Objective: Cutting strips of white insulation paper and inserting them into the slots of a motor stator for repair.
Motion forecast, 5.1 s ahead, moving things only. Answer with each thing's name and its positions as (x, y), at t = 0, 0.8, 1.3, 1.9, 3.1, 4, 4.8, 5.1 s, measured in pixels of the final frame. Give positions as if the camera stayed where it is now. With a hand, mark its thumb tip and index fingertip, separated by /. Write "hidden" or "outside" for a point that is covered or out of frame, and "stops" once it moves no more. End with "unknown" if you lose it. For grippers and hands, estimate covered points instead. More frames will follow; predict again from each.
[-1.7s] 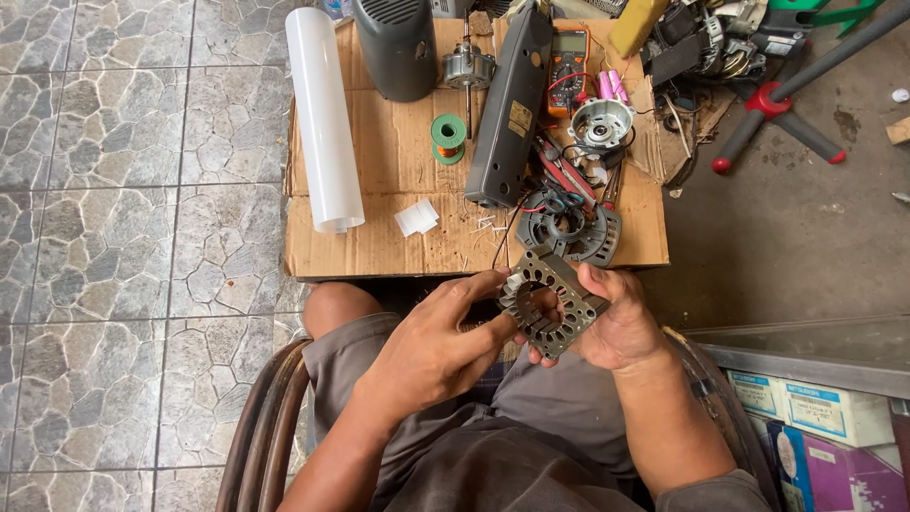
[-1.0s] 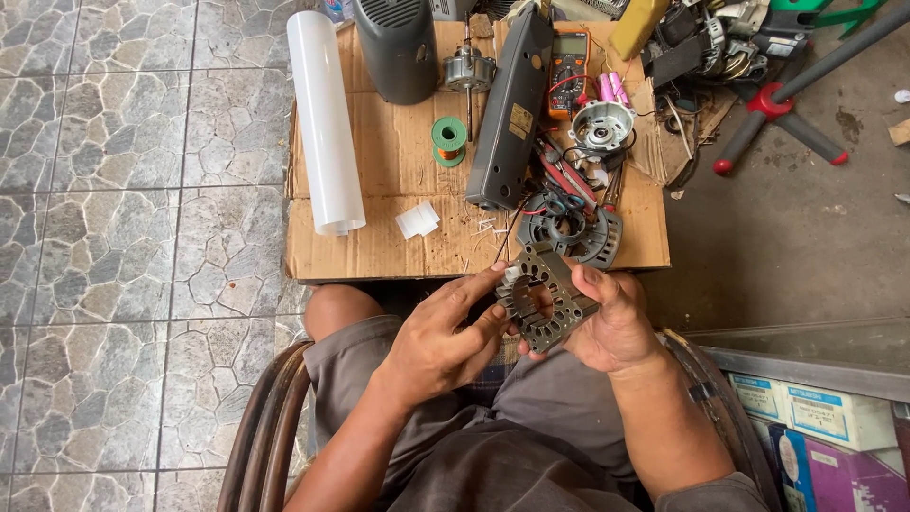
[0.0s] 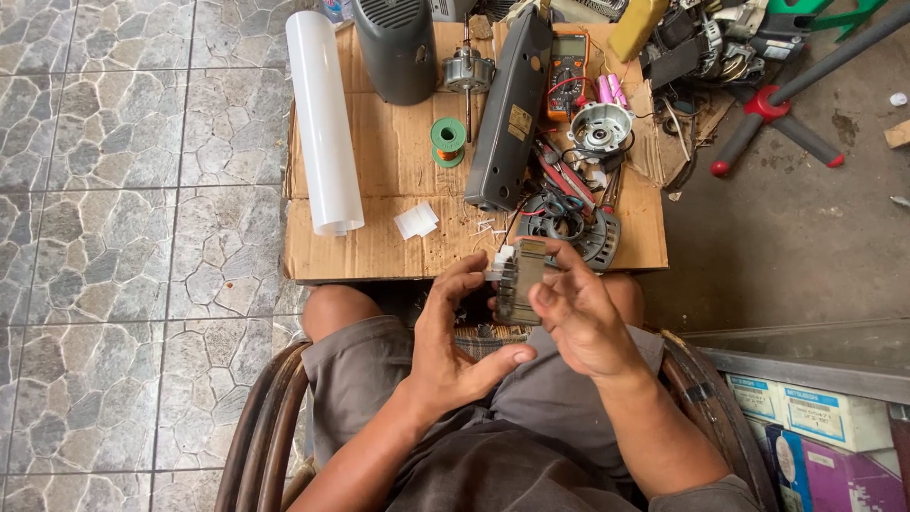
slotted metal motor stator: (522, 283) (490, 276) (483, 272) (480, 274) (457, 243) (457, 224) stops
small white insulation paper strip: hidden hidden hidden hidden (476, 260) (506, 266) (474, 263) (491, 277)
left hand: (530, 350)/(479, 279) (460, 302)/(451, 270) (466, 301)/(451, 265) (473, 302)/(442, 265) (464, 265)/(434, 251) (452, 248)/(435, 221) (466, 265)/(471, 267) (487, 276)/(491, 274)
right hand: (546, 294)/(533, 248) (510, 304)/(507, 268) (503, 300)/(496, 271) (508, 302)/(504, 273) (485, 272)/(481, 272) (525, 267)/(528, 260) (554, 214)/(559, 206) (578, 234)/(582, 229)

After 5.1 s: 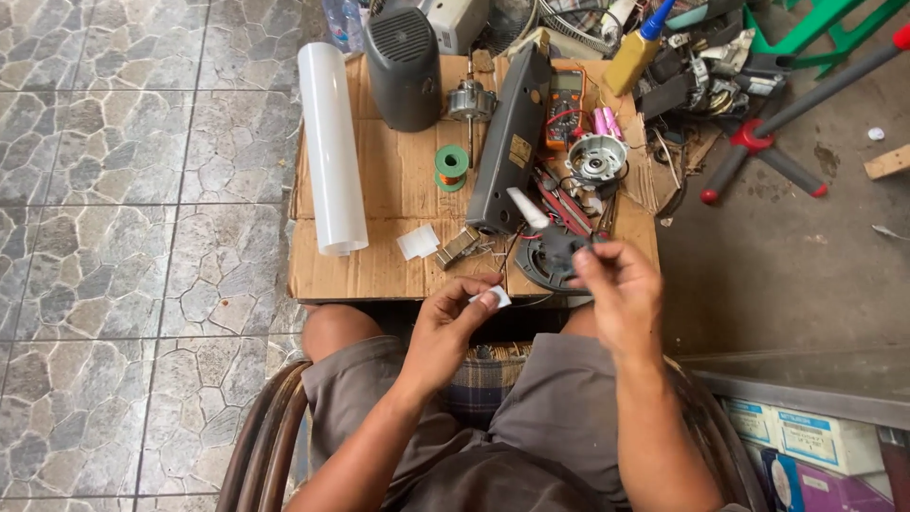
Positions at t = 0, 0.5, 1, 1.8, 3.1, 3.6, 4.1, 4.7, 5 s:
small white insulation paper strip: (496, 297) (511, 308) (490, 315) (497, 306) (499, 310) (493, 307) (496, 301) (502, 315) (511, 321)
black-handled scissors: (553, 236) (502, 273) (513, 281) (491, 330) (495, 335) (492, 331) (508, 325) (549, 299) (564, 306)
left hand: (492, 297)/(496, 295) (506, 308)/(506, 308) (492, 311)/(495, 312) (492, 302)/(494, 302) (496, 310)/(497, 312) (494, 309)/(499, 308) (487, 308)/(493, 298) (500, 319)/(501, 321) (504, 326)/(503, 329)
right hand: (579, 257)/(583, 252) (533, 292)/(530, 293) (513, 311)/(525, 251) (515, 340)/(510, 300) (515, 344)/(505, 308) (513, 338)/(503, 305) (520, 336)/(512, 298) (512, 316)/(509, 313) (522, 316)/(519, 313)

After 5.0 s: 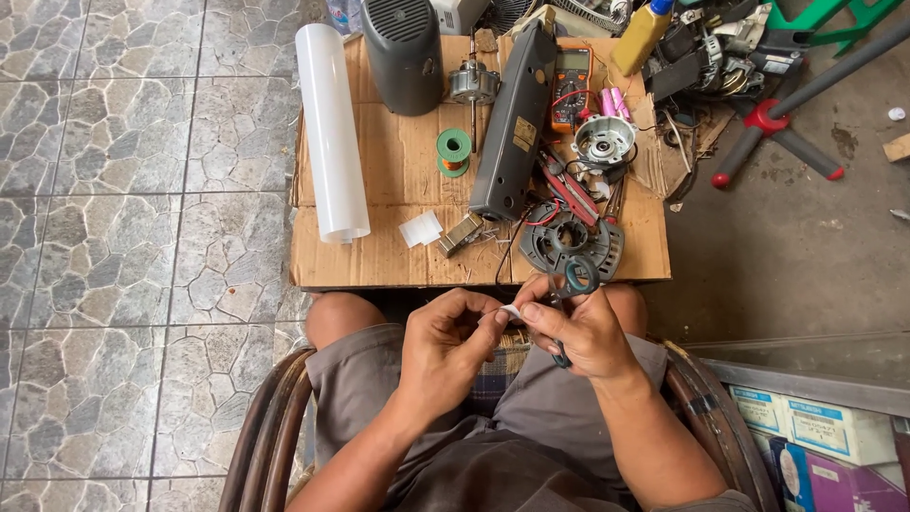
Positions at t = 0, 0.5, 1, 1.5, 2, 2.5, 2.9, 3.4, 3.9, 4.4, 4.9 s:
small white insulation paper strip: (510, 310) (505, 308) (505, 310) (500, 310) (499, 308) (501, 311) (499, 314) (478, 308) (497, 301) (493, 306) (503, 322)
black-handled scissors: (564, 296) (558, 291) (538, 309) (547, 308) (549, 304) (544, 316) (539, 308) (530, 278) (522, 257) (496, 292) (509, 303)
left hand: (503, 316)/(502, 318) (499, 315)/(500, 319) (503, 313)/(503, 311) (492, 309)/(497, 314) (492, 309)/(501, 311) (492, 308)/(500, 308) (493, 310)/(501, 312) (468, 299)/(474, 303) (487, 299)/(489, 300) (484, 300)/(490, 302) (497, 316)/(503, 317)
right hand: (521, 306)/(519, 302) (509, 309)/(509, 307) (510, 308)/(513, 313) (509, 309)/(505, 312) (504, 314)/(508, 317) (509, 318)/(512, 322) (507, 322)/(508, 313) (525, 288)/(530, 268) (517, 301)/(571, 225) (513, 316)/(498, 261) (507, 327)/(495, 265)

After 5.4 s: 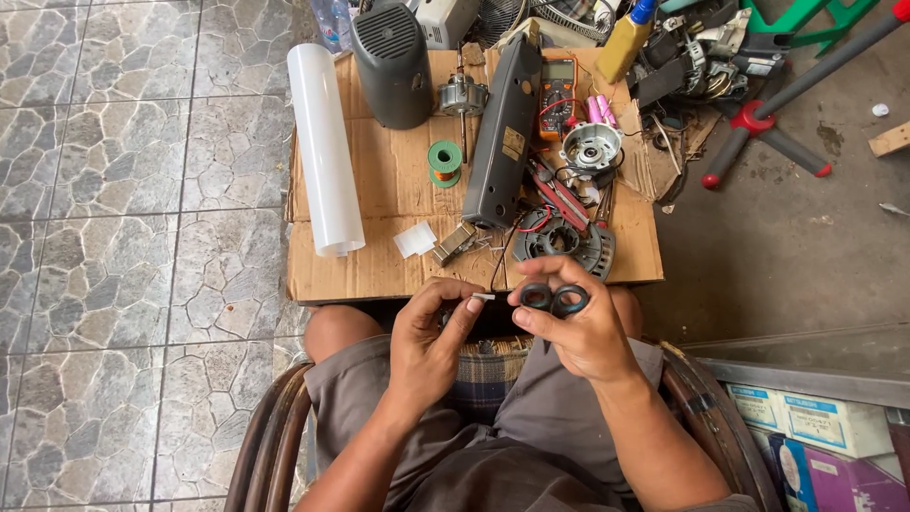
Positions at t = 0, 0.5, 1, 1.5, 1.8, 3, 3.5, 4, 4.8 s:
small white insulation paper strip: (483, 296) (494, 309) (502, 310) (481, 292) (483, 296) (487, 300) (482, 310) (487, 313) (508, 310)
black-handled scissors: (550, 299) (542, 310) (547, 331) (543, 327) (526, 315) (536, 311) (536, 321) (550, 307) (549, 299)
left hand: (475, 300)/(480, 294) (489, 310)/(495, 306) (495, 315)/(473, 296) (485, 306)/(485, 317) (485, 315)/(489, 322) (497, 324)/(490, 328) (491, 322)/(485, 338) (493, 325)/(491, 330) (508, 319)/(501, 319)
right hand: (512, 315)/(527, 273) (501, 315)/(505, 294) (515, 320)/(520, 307) (515, 318)/(510, 301) (502, 329)/(500, 308) (515, 322)/(510, 317) (508, 321)/(509, 321) (525, 299)/(526, 294) (514, 311)/(538, 274)

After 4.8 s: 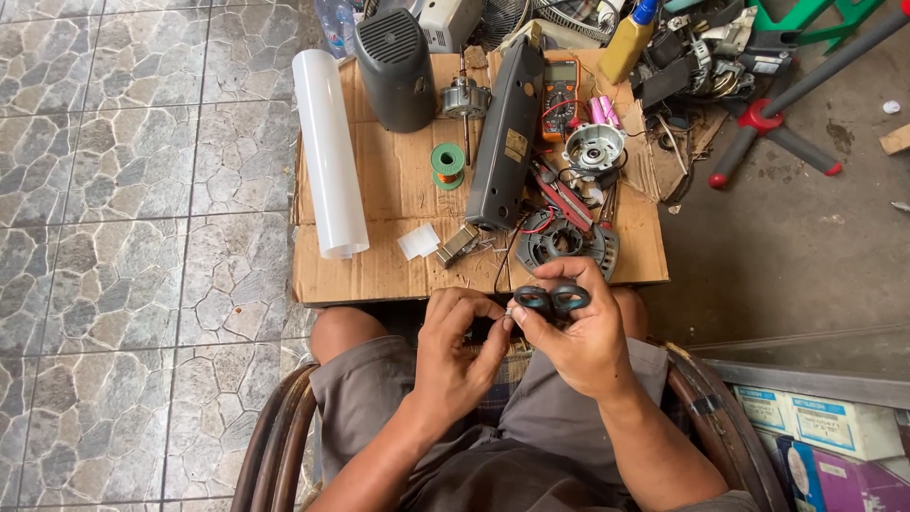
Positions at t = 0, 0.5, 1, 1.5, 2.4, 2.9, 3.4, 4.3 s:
small white insulation paper strip: (509, 311) (496, 311) (495, 320) (494, 315) (493, 310) (490, 299) (480, 307) (483, 305)
black-handled scissors: (550, 300) (549, 304) (531, 314) (530, 310) (530, 309) (538, 297) (539, 307) (527, 306)
left hand: (509, 320)/(502, 320) (482, 310)/(487, 311) (494, 314)/(494, 321) (487, 308)/(491, 314) (488, 309)/(489, 313) (484, 308)/(483, 310) (487, 310)/(487, 301) (486, 317)/(486, 319)
right hand: (515, 313)/(538, 275) (520, 319)/(524, 300) (502, 329)/(500, 316) (498, 318)/(499, 307) (500, 315)/(499, 304) (508, 297)/(506, 291) (514, 317)/(507, 304) (497, 320)/(498, 313)

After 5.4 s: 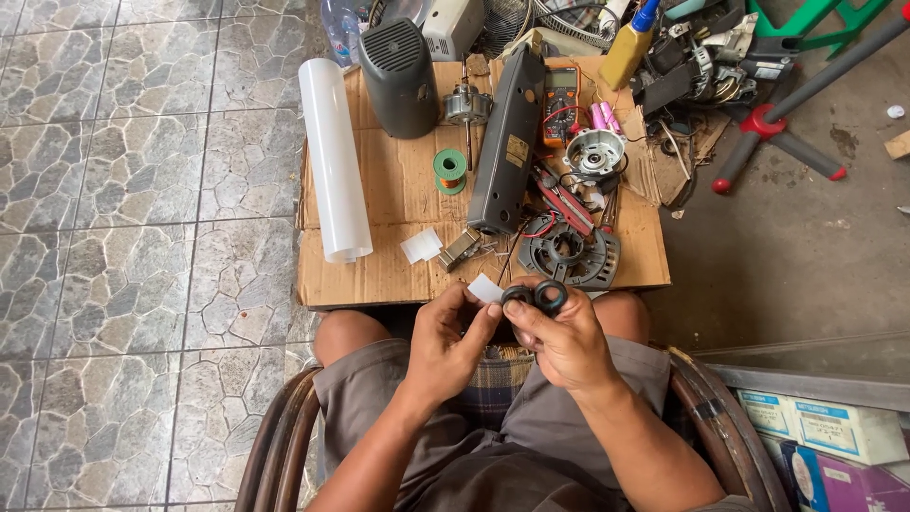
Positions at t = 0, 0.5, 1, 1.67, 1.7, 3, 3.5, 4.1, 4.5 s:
slotted metal motor stator: (459, 249) (459, 249) (459, 249) (459, 249) (459, 249) (459, 249) (459, 249) (470, 262) (459, 316)
small white insulation paper strip: (485, 290) (485, 296) (474, 298) (477, 290) (478, 292) (507, 322) (529, 300) (529, 287) (499, 309)
black-handled scissors: (535, 297) (529, 308) (558, 216) stops
left hand: (497, 305)/(491, 316) (486, 304)/(482, 323) (476, 309)/(482, 323) (472, 302)/(484, 323) (473, 303)/(484, 325) (503, 325)/(505, 324) (438, 262)/(474, 222) (483, 304)/(460, 233) (473, 368)/(447, 275)
right hand: (506, 306)/(507, 297) (506, 304)/(503, 293) (563, 235)/(566, 203) (488, 315)/(486, 307) (489, 313)/(487, 308) (513, 329)/(514, 333) (529, 313)/(532, 296) (526, 298)/(530, 282) (500, 321)/(499, 307)

